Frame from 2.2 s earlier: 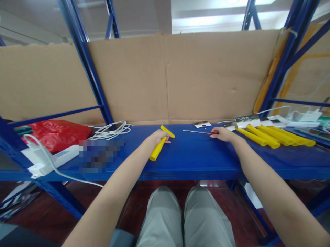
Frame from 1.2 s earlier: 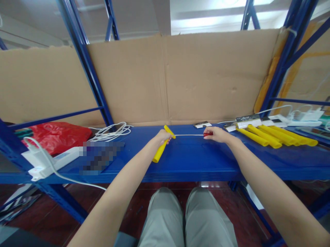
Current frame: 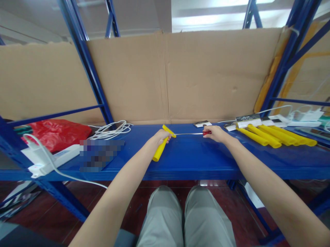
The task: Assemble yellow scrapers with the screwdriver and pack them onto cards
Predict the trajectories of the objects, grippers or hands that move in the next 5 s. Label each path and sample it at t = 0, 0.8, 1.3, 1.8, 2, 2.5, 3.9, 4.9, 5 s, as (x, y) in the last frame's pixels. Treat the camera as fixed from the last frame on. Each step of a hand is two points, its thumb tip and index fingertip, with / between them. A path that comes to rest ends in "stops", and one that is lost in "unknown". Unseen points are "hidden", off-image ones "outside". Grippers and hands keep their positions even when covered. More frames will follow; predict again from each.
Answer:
red-handled screwdriver: (196, 134) (194, 132) (192, 135) (191, 136) (191, 136) (191, 136) (190, 130) stops
right hand: (204, 135)/(205, 135) (202, 133)/(201, 133) (204, 139)/(205, 136) (199, 141)/(203, 137) (200, 142)/(204, 137) (200, 139)/(204, 139) (203, 121)/(208, 125) stops

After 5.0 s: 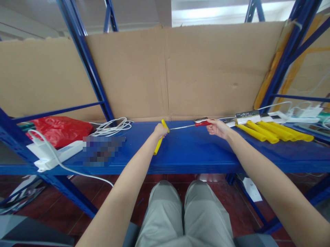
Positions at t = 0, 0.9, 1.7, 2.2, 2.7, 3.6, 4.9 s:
right hand: (204, 118)/(208, 122) (202, 122)/(205, 124) (203, 121)/(203, 126) (201, 121)/(204, 124) (201, 123)/(204, 124) (200, 122)/(205, 128) (200, 122)/(204, 128)

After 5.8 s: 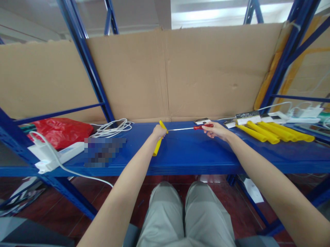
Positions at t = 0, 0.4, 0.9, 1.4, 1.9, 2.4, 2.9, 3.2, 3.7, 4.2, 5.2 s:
red-handled screwdriver: (189, 128) (189, 128) (189, 129) (189, 128) (189, 128) (190, 129) (190, 129) (188, 125) (187, 121) (194, 124) (209, 129)
right hand: (199, 127)/(203, 128) (200, 128)/(202, 125) (199, 124)/(204, 129) (201, 125)/(202, 125) (201, 121)/(202, 126) (203, 119)/(205, 130) (204, 120)/(206, 130) (202, 120)/(201, 124) (197, 111)/(201, 119) (210, 115)/(211, 120) (221, 127)/(220, 128)

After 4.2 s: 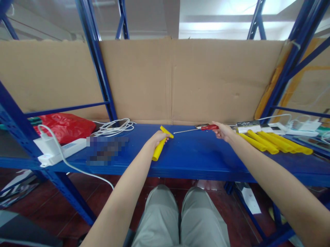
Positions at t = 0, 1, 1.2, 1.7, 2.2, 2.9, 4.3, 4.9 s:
yellow T-shaped scraper: (161, 144) (163, 144) (162, 144) (163, 144) (164, 145) (169, 148) stops
red-handled screwdriver: (195, 129) (210, 135) stops
left hand: (170, 136)/(169, 136) (168, 134)/(168, 133) (168, 134)/(167, 132) (166, 133)/(164, 133) (169, 135)/(169, 134) (178, 138)/(179, 138) (180, 139)/(181, 139) (180, 139)/(181, 139)
right hand: (211, 121)/(213, 126) (222, 134)/(221, 134) (223, 135)/(221, 137) (220, 130)/(218, 130) unknown

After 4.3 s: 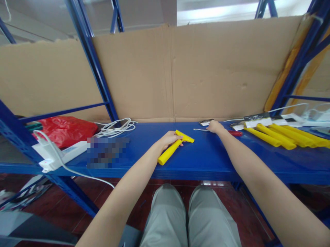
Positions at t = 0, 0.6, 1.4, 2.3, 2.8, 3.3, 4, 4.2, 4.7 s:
red-handled screwdriver: (217, 131) (217, 131) (217, 131) (217, 131) (217, 131) (215, 131) (212, 129) (212, 125) (216, 127)
right hand: (206, 128)/(208, 127) (209, 130)/(209, 129) (202, 120)/(197, 121) (178, 133)/(180, 132) (180, 129)/(181, 123) (228, 134)/(224, 133) (226, 134)/(228, 134) (224, 125)/(227, 126) (234, 121)/(235, 124)

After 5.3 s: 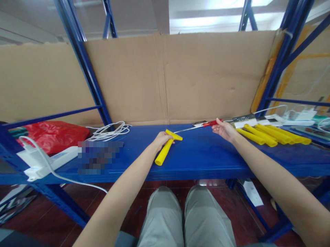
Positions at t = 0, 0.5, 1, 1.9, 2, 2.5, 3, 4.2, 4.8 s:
left hand: (174, 138)/(174, 136) (174, 139)/(175, 138) (175, 137)/(174, 134) (172, 137)/(171, 129) stops
right hand: (214, 117)/(215, 124) (212, 118)/(213, 124) (212, 116)/(213, 122) (211, 123)/(211, 126) (211, 124)/(210, 126) (212, 121)/(210, 125) (211, 119)/(213, 127) (208, 126)/(211, 123) (207, 122)/(210, 124)

